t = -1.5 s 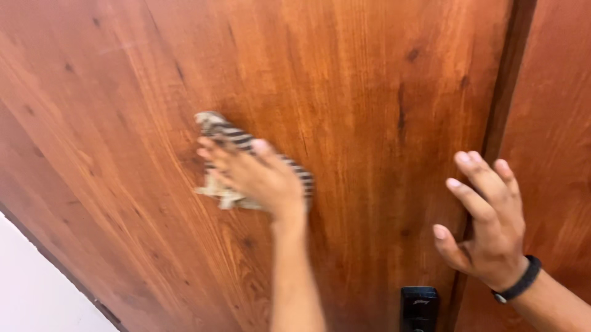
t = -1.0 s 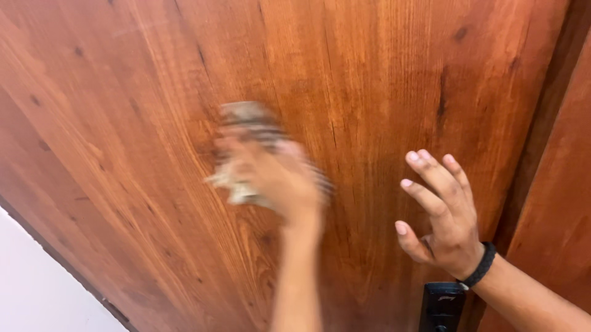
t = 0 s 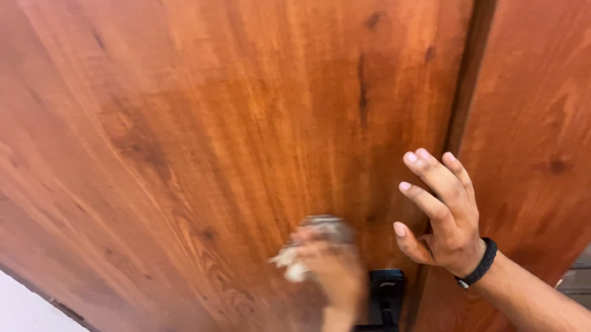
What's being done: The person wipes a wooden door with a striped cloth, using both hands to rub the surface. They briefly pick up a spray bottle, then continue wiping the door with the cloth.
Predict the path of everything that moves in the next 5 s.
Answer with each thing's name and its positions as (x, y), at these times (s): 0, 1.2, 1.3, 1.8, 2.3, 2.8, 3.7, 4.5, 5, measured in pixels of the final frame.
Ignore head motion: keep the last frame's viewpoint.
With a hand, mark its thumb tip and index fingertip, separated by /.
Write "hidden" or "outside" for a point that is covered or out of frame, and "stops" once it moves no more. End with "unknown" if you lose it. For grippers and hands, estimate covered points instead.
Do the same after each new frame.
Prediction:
striped cloth: (316, 243) (70, 163) (76, 153) (95, 200) (179, 252) (162, 239) (31, 154) (219, 235) (129, 193)
left hand: (346, 249)/(323, 234) (77, 138)/(13, 130) (102, 134)/(38, 125) (121, 186)/(59, 186) (207, 252)/(168, 247) (179, 231)/(137, 226) (74, 137)/(8, 122) (242, 240)/(217, 221) (153, 195)/(102, 182)
right hand: (399, 214)/(408, 182) (296, 215)/(299, 180) (262, 217)/(263, 182) (220, 218)/(218, 178) (195, 218)/(197, 174) (199, 214)/(211, 167) (233, 205)/(243, 176) (207, 219)/(210, 195) (217, 217)/(219, 193)

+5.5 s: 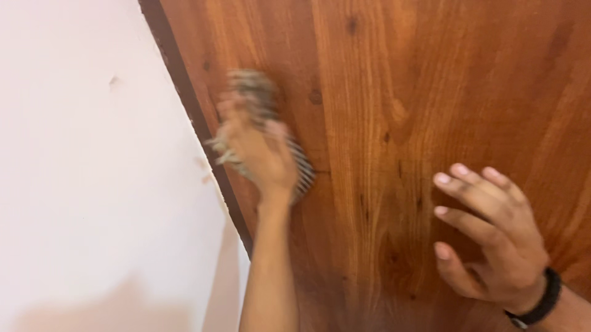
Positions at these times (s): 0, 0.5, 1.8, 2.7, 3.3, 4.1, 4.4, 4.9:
striped cloth: (260, 134) (223, 129) (288, 235) (241, 143) (313, 235) outside outside outside
left hand: (290, 125)/(254, 101) (256, 111)/(212, 91) (318, 229)/(287, 215) (268, 135)/(223, 123) (319, 238)/(292, 220) (275, 316)/(306, 300) outside outside
right hand: (435, 233)/(442, 209) (406, 226)/(411, 202) (376, 217)/(382, 181) (402, 210)/(406, 189) (384, 227)/(385, 208) (354, 310)/(354, 290) outside outside

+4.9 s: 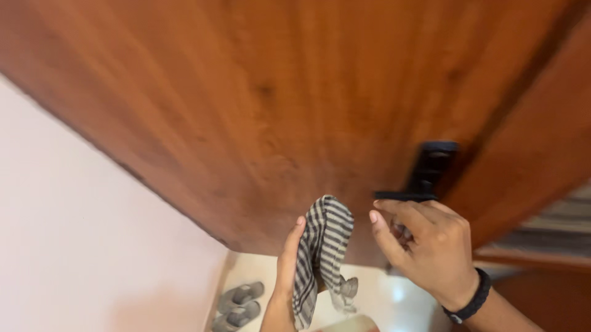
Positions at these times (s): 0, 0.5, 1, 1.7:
striped cloth: (322, 256) (465, 311) outside outside
left hand: (301, 218)/(326, 217) (459, 258)/(489, 269) (567, 326)/outside outside
right hand: (377, 213)/(381, 206) outside outside outside

